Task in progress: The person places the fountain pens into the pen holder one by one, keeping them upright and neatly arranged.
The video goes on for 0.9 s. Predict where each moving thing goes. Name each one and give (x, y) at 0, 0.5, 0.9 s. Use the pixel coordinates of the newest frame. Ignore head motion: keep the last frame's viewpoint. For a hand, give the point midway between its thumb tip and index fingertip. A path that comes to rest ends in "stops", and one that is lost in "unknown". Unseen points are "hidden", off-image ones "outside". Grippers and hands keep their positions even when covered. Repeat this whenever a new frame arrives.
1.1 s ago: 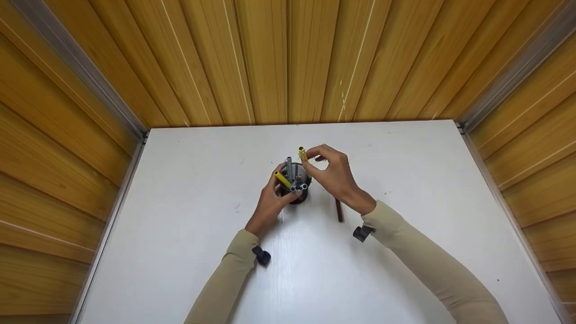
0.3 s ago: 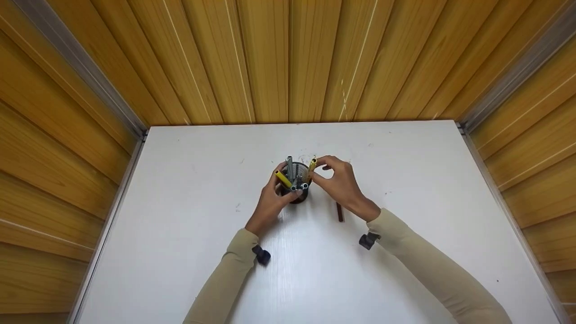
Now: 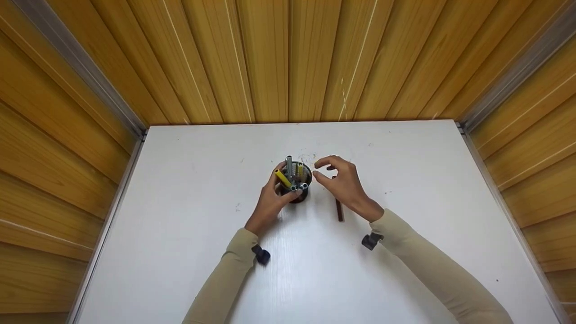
right hand: (319, 173) (326, 178) (332, 186)

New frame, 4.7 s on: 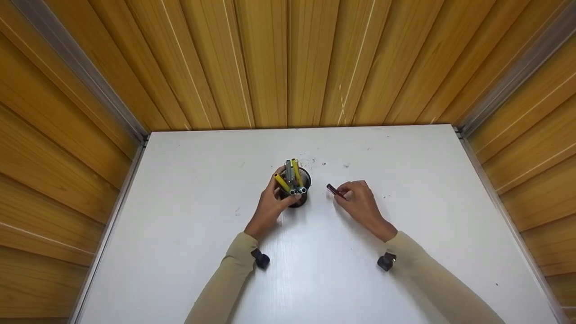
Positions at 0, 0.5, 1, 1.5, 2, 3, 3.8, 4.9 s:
dark red fountain pen: (339, 194) (345, 191) (347, 189) (347, 189) (344, 184) (328, 168) (314, 167) (305, 177)
right hand: (340, 198) (346, 193) (348, 188) (347, 186) (345, 182) (334, 166) (321, 164) (311, 178)

